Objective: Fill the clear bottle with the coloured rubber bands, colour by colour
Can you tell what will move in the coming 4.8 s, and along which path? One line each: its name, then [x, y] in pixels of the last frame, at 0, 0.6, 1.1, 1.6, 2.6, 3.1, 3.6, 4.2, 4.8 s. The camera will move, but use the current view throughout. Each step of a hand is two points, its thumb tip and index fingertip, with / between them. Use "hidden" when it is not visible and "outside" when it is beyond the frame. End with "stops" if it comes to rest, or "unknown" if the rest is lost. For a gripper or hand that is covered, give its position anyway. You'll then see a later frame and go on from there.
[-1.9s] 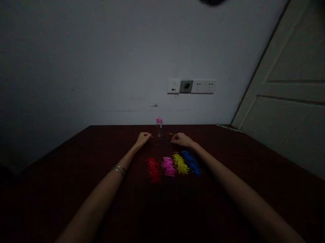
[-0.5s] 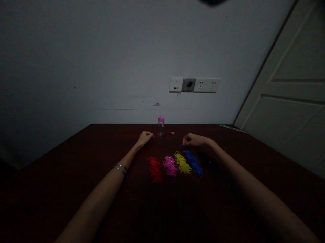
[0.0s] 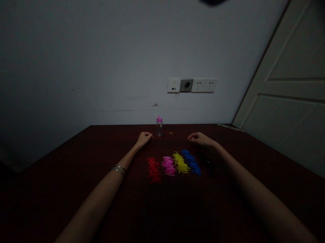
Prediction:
left hand: [152, 135]/[153, 138] [163, 139]/[163, 138] [163, 137]/[164, 139] [177, 140]/[179, 140] [166, 135]/[166, 141] [149, 132]/[151, 136] stops
right hand: [190, 141]/[188, 141] [195, 139]/[193, 139] [195, 139]/[193, 139] [195, 139]/[193, 139] [195, 139]/[193, 139] [194, 139]/[192, 139] [175, 135]/[174, 134] stops

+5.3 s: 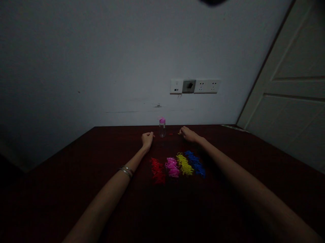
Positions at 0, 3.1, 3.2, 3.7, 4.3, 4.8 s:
single red rubber band: [171, 134] hidden [179, 135] [157, 151] hidden hidden
left hand: [152, 133]/[155, 137] [179, 135]/[179, 135] [179, 136]/[179, 137] [162, 148]/[163, 147] [149, 142]/[149, 140] [164, 129]/[160, 121]
right hand: [184, 134]/[181, 134] [205, 144]/[204, 145] stops

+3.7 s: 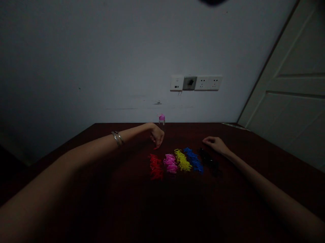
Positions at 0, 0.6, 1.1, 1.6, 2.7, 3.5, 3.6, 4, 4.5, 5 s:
clear plastic bottle: [162, 126] [162, 126] [162, 127] [163, 126] [169, 131] [169, 133] stops
pink bottle cap: [162, 118] [162, 118] [162, 118] [163, 117] [173, 120] [172, 122] [171, 123] stops
left hand: [161, 145]/[162, 144] [149, 139]/[149, 137] [163, 126]/[160, 119] [167, 125]/[165, 124] [176, 135]/[174, 131] [176, 137]/[174, 133] stops
right hand: [204, 142]/[203, 143] [205, 141]/[204, 142] [204, 141]/[204, 143] [205, 141]/[204, 141] [167, 121]/[175, 119] [168, 125]/[171, 125] [169, 126]/[170, 125] [168, 127]/[169, 121] [166, 129]/[166, 119] [168, 130]/[164, 119]

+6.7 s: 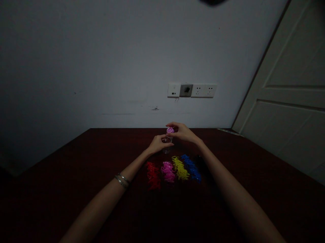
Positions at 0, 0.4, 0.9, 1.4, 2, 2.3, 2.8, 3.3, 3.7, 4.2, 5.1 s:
clear plastic bottle: [168, 143] [167, 143] [164, 142] [164, 143] [160, 144] stops
pink bottle cap: [170, 130] [173, 127] [176, 143] [175, 147] [176, 148] stops
small bunch of red rubber bands: hidden hidden hidden hidden hidden hidden hidden hidden [154, 175] [153, 167] [161, 127]
left hand: [173, 145]/[172, 140] [172, 145]/[171, 141] [168, 146]/[167, 141] [166, 148]/[167, 141] [163, 150]/[165, 144] [164, 151]/[165, 145] [163, 151]/[165, 147] [159, 150]/[164, 143] [150, 139]/[154, 135] [149, 132]/[150, 131] [161, 145]/[165, 136]
right hand: [168, 135]/[166, 127] [171, 131]/[169, 121] [177, 147]/[172, 142] [177, 152]/[172, 147] [178, 151]/[174, 146] [176, 150]/[173, 145] [172, 158]/[167, 157] [159, 189]/[153, 178] [160, 182]/[157, 182] [157, 169]/[152, 168] [165, 130]/[162, 130]

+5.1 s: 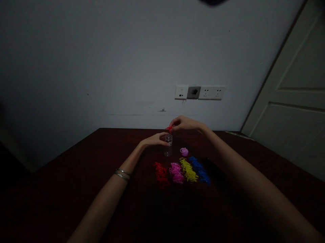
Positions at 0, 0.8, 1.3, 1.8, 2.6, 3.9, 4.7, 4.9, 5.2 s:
small bunch of red rubber bands: [169, 128] [168, 133] [169, 133] [168, 154] stops
small bunch of red rubber bands: hidden hidden hidden hidden hidden [160, 156] [166, 132] [168, 133] [169, 135]
right hand: [173, 131]/[170, 131] [172, 135]/[169, 134] [173, 135]/[169, 135] [174, 134]/[170, 133] [180, 145]/[178, 145] [183, 142]/[181, 142] stops

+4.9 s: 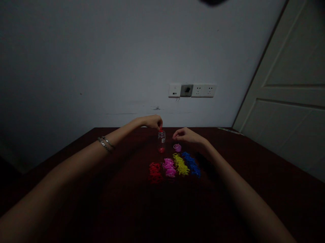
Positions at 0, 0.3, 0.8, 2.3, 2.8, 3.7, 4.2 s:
small bunch of red rubber bands: [161, 130] [162, 132] [161, 149] hidden hidden hidden hidden
small bunch of red rubber bands: hidden hidden hidden [151, 167] [149, 160] [161, 128] [163, 129]
left hand: [159, 131]/[160, 131] [159, 131]/[161, 132] [160, 127]/[163, 128] [151, 132]/[152, 136] stops
right hand: [176, 140]/[174, 140] [176, 140]/[174, 140] [177, 140]/[174, 140] [155, 167]/[151, 167] [151, 162]/[148, 160] [163, 129]/[160, 130] [166, 130]/[162, 131]

